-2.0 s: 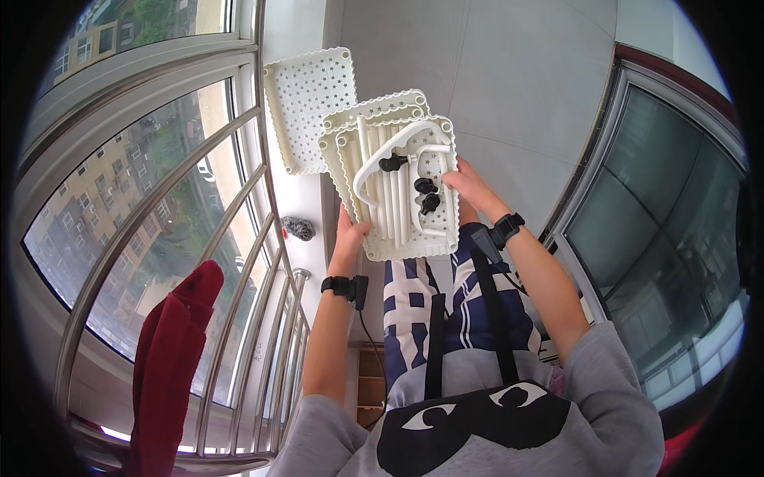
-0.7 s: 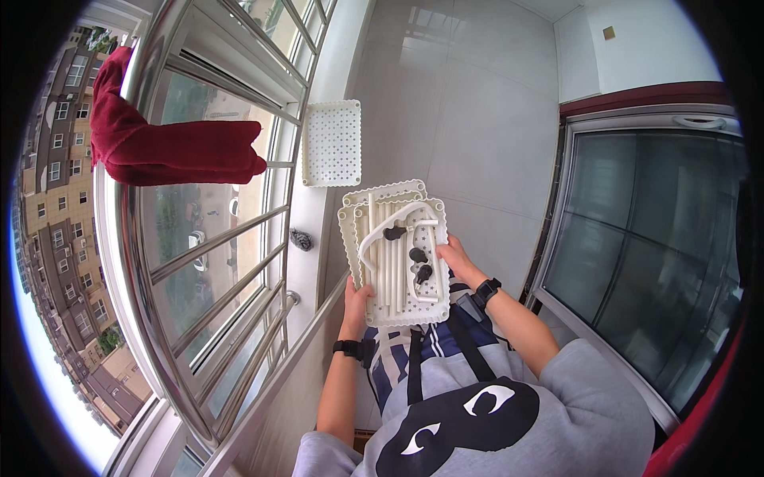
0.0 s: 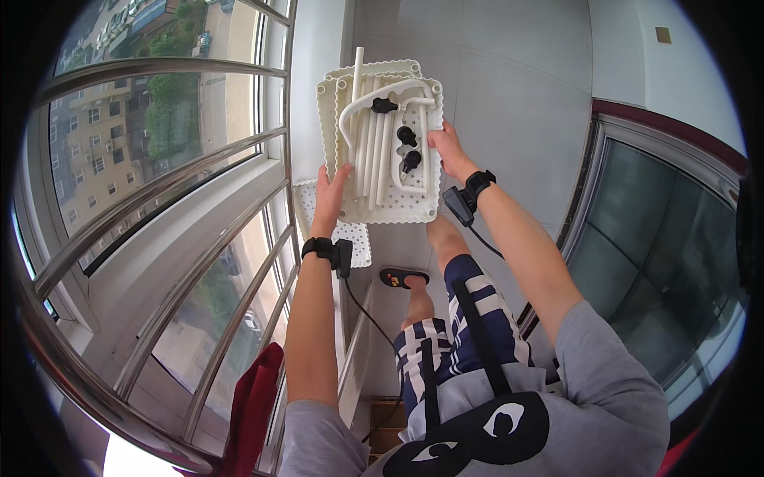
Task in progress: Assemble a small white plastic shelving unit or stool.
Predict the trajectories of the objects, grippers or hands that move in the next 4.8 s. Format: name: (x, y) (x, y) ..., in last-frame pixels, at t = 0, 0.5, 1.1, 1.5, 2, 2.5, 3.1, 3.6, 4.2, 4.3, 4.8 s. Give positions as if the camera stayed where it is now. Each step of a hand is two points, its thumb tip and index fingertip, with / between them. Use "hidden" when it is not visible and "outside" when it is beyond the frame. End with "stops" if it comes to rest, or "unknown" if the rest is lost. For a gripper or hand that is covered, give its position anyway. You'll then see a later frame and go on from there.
white perforated plastic tray: (344, 236) (344, 236) (344, 236) (344, 236) (344, 236) (330, 247) (330, 258) stops
white tray holding tubes and casters: (386, 149) (352, 129) (334, 130) (343, 135) stops
white perforated plastic tray: (376, 69) (341, 63) (326, 61) hidden hidden hidden hidden hidden hidden hidden hidden
white plastic tube: hidden hidden hidden (308, 134) (330, 247) (342, 286) (357, 303) (325, 307) (356, 325) stops
white plastic tube: hidden hidden hidden (316, 131) (340, 242) (348, 280) (402, 278) (364, 228) (383, 232) stops
left hand: (347, 166)/(342, 164) (340, 166)/(317, 143) (329, 163)/(315, 157) (313, 177)/(307, 180) (362, 279)/(362, 277) (358, 308)/(364, 313) (364, 329)/(362, 323) (342, 325)/(325, 317) (361, 342)/(355, 333) (358, 342)/(352, 333) (358, 337)/(352, 327)
right hand: (430, 138)/(422, 119) (380, 120)/(379, 108) (377, 137)/(384, 139) (368, 146)/(366, 149) (399, 156)/(392, 156) (357, 254)/(360, 240) (400, 265)/(403, 268) (379, 241)/(367, 225) (410, 243)/(402, 229) (412, 244)/(402, 229) (408, 243)/(403, 235)

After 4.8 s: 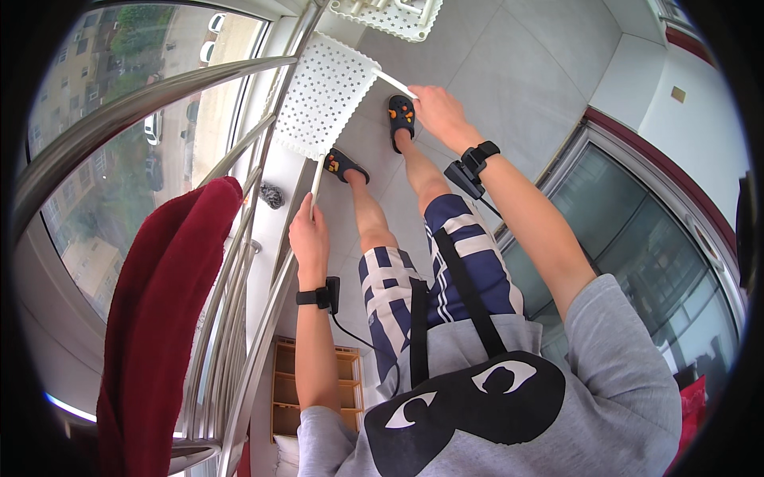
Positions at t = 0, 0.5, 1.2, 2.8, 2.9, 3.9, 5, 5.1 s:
white perforated plastic tray: (323, 95) (323, 95) (343, 107) (336, 110) (336, 111) (338, 109) (334, 113) (345, 118)
white plastic tube: (316, 186) (318, 180) (284, 179) (359, 185) (359, 187) (364, 183) (350, 190) (347, 201)
white plastic tube: (398, 85) (394, 83) (401, 99) (387, 101) (386, 102) (390, 102) (394, 113) (405, 119)
left hand: (314, 205)/(308, 194) (316, 194)/(311, 187) (283, 204)/(277, 195) (348, 212)/(342, 205) (350, 211)/(343, 205) (359, 207)/(350, 202) (331, 183)/(337, 182) (346, 169)/(358, 165)
right hand: (420, 101)/(414, 96) (415, 101)/(410, 99) (380, 106)/(383, 110) (373, 111)/(372, 119) (373, 110)/(373, 117) (376, 108)/(379, 120) (379, 123)/(376, 134) (384, 129)/(381, 141)

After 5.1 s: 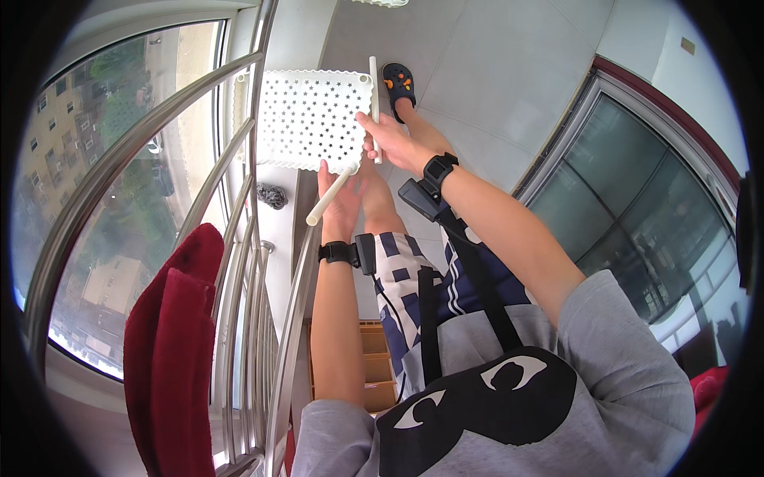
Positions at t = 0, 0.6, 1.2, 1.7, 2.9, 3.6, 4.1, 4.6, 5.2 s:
white perforated plastic tray: (307, 119) (287, 127) (278, 131) (289, 122) (279, 117) (292, 129) (284, 123) (300, 118) (303, 114)
white plastic tube: (331, 197) (319, 199) (316, 203) (326, 205) (324, 192) (322, 215) (291, 217) (260, 207) (259, 203)
white plastic tube: (375, 105) (377, 108) (343, 121) (368, 127) (352, 113) (372, 145) (363, 174) (343, 197) (336, 202)
white plastic tube: hidden hidden hidden hidden outside outside outside (394, 90) (346, 102)
left hand: (324, 166)/(337, 158) (303, 164)/(310, 160) (295, 172)/(302, 174) (289, 170)/(298, 170) (309, 165)/(321, 164) (319, 207)/(318, 197) (285, 210)/(289, 207) (253, 199)/(260, 192) (321, 178)/(335, 170)
right hand: (353, 119)/(354, 131) (408, 124)/(401, 108) (386, 146)/(382, 138) (373, 135)/(381, 135) outside outside outside (383, 121)/(383, 111) (344, 139)/(344, 130)

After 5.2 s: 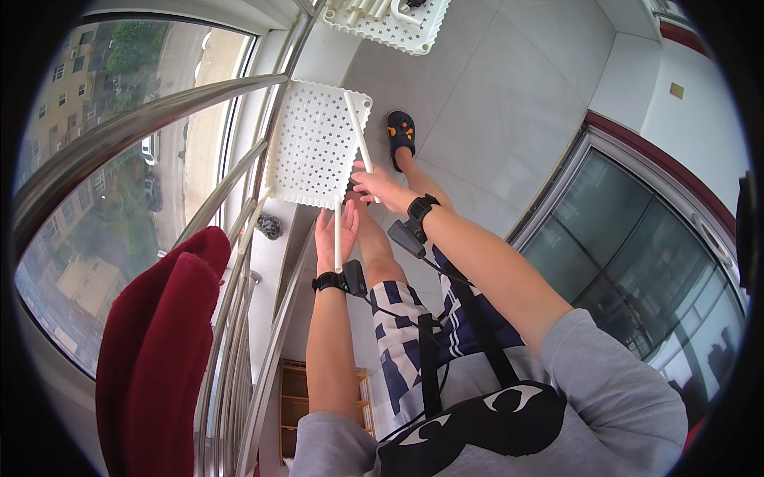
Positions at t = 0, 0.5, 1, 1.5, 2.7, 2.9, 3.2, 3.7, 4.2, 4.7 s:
white perforated plastic tray: (316, 144) (321, 152) (320, 152) (321, 150) (311, 170) (316, 167) (322, 152) (335, 146) (324, 135) (325, 137)
white plastic tube: (259, 226) (259, 224) (249, 223) (252, 215) (248, 223) (254, 216) (246, 225) (252, 212) (249, 212) (254, 215)
white plastic tube: (338, 238) (343, 248) (333, 246) (333, 248) (326, 256) (331, 250) (326, 249) (334, 242) (335, 236) (331, 232)
white plastic tube: (361, 137) (339, 102) (352, 104) (332, 85) hidden hidden (313, 108) (314, 101) (282, 87) (334, 96)
white plastic tube: hidden hidden hidden hidden hidden hidden hidden outside outside (418, 110)
left hand: (325, 211)/(340, 207) (337, 214)/(329, 214) (329, 213)/(330, 213) (330, 215)/(330, 213) (329, 222)/(324, 215) (330, 225)/(321, 217) (328, 217)/(332, 210) (336, 229)/(342, 228) (336, 219)/(347, 207) (327, 219)/(330, 209)
right hand: (354, 173)/(354, 166) (371, 124)/(370, 114) (387, 130)/(380, 115) (354, 110)/(349, 105) (296, 104)/(293, 101) (299, 98)/(297, 97) outside/(370, 9) (361, 2)/(371, 7) outside/(389, 0) (422, 149)/(420, 147)

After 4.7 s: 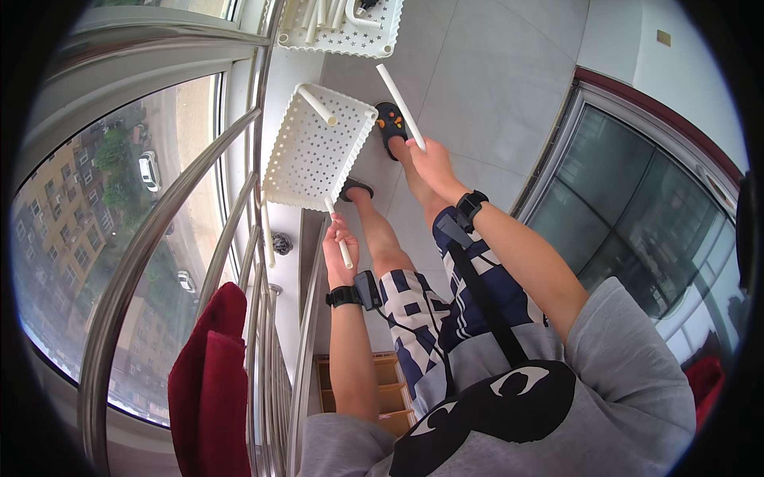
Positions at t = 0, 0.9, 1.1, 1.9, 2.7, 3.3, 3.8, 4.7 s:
white perforated plastic tray: (318, 148) (309, 163) (311, 168) (308, 173) (301, 185) (303, 187) (314, 172) (312, 169)
white tray holding tubes and casters: (341, 23) (341, 23) (341, 23) (341, 23) (341, 23) (341, 23) (341, 23) outside
white plastic tube: (266, 234) (263, 250) (268, 257) (263, 258) (268, 281) (269, 282) (268, 258) (263, 253)
white plastic tube: (318, 106) (261, 142) (263, 147) (255, 144) (277, 162) (276, 162) (258, 169) (263, 157)
white plastic tube: (401, 107) (348, 105) (375, 126) (378, 145) (349, 140) (353, 146) (364, 182) (365, 164)
left hand: (333, 225)/(335, 214) (336, 163)/(352, 154) (337, 170)/(347, 167) (345, 173)/(350, 170) (341, 175)/(348, 166) (340, 180)/(347, 173) (341, 179)/(349, 174) (347, 173)/(354, 168)
right hand: (411, 146)/(409, 143) (368, 135)/(372, 125) (396, 145)/(405, 143) (414, 165)/(405, 149) (373, 163)/(374, 157) (378, 179)/(378, 172) (415, 50)/(418, 54) (425, 22)/(418, 11)

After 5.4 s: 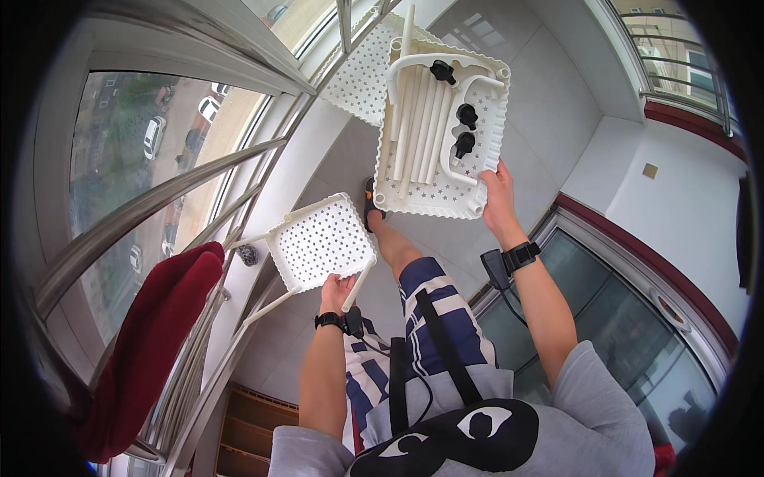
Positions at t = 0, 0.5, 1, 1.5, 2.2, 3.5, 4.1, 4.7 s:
white perforated plastic tray: (321, 243) (352, 280) (348, 354) (313, 409) hidden hidden hidden hidden
white tray holding tubes and casters: (442, 129) (509, 280) outside outside hidden outside outside outside
white plastic tube: (357, 287) (378, 345) hidden hidden hidden hidden hidden hidden
white plastic tube: (247, 241) (299, 216) (250, 331) (169, 421) hidden hidden hidden hidden
white plastic tube: (390, 250) (425, 271) hidden hidden hidden hidden hidden hidden
left hand: (340, 275)/(344, 268) (334, 314)/(330, 302) (323, 375)/(306, 359) (311, 428)/(268, 410) (306, 427)/(281, 399) outside/(140, 470) outside/(168, 458) unknown
right hand: (487, 179)/(484, 156) (539, 281)/(535, 252) (524, 424)/(510, 406) outside unknown

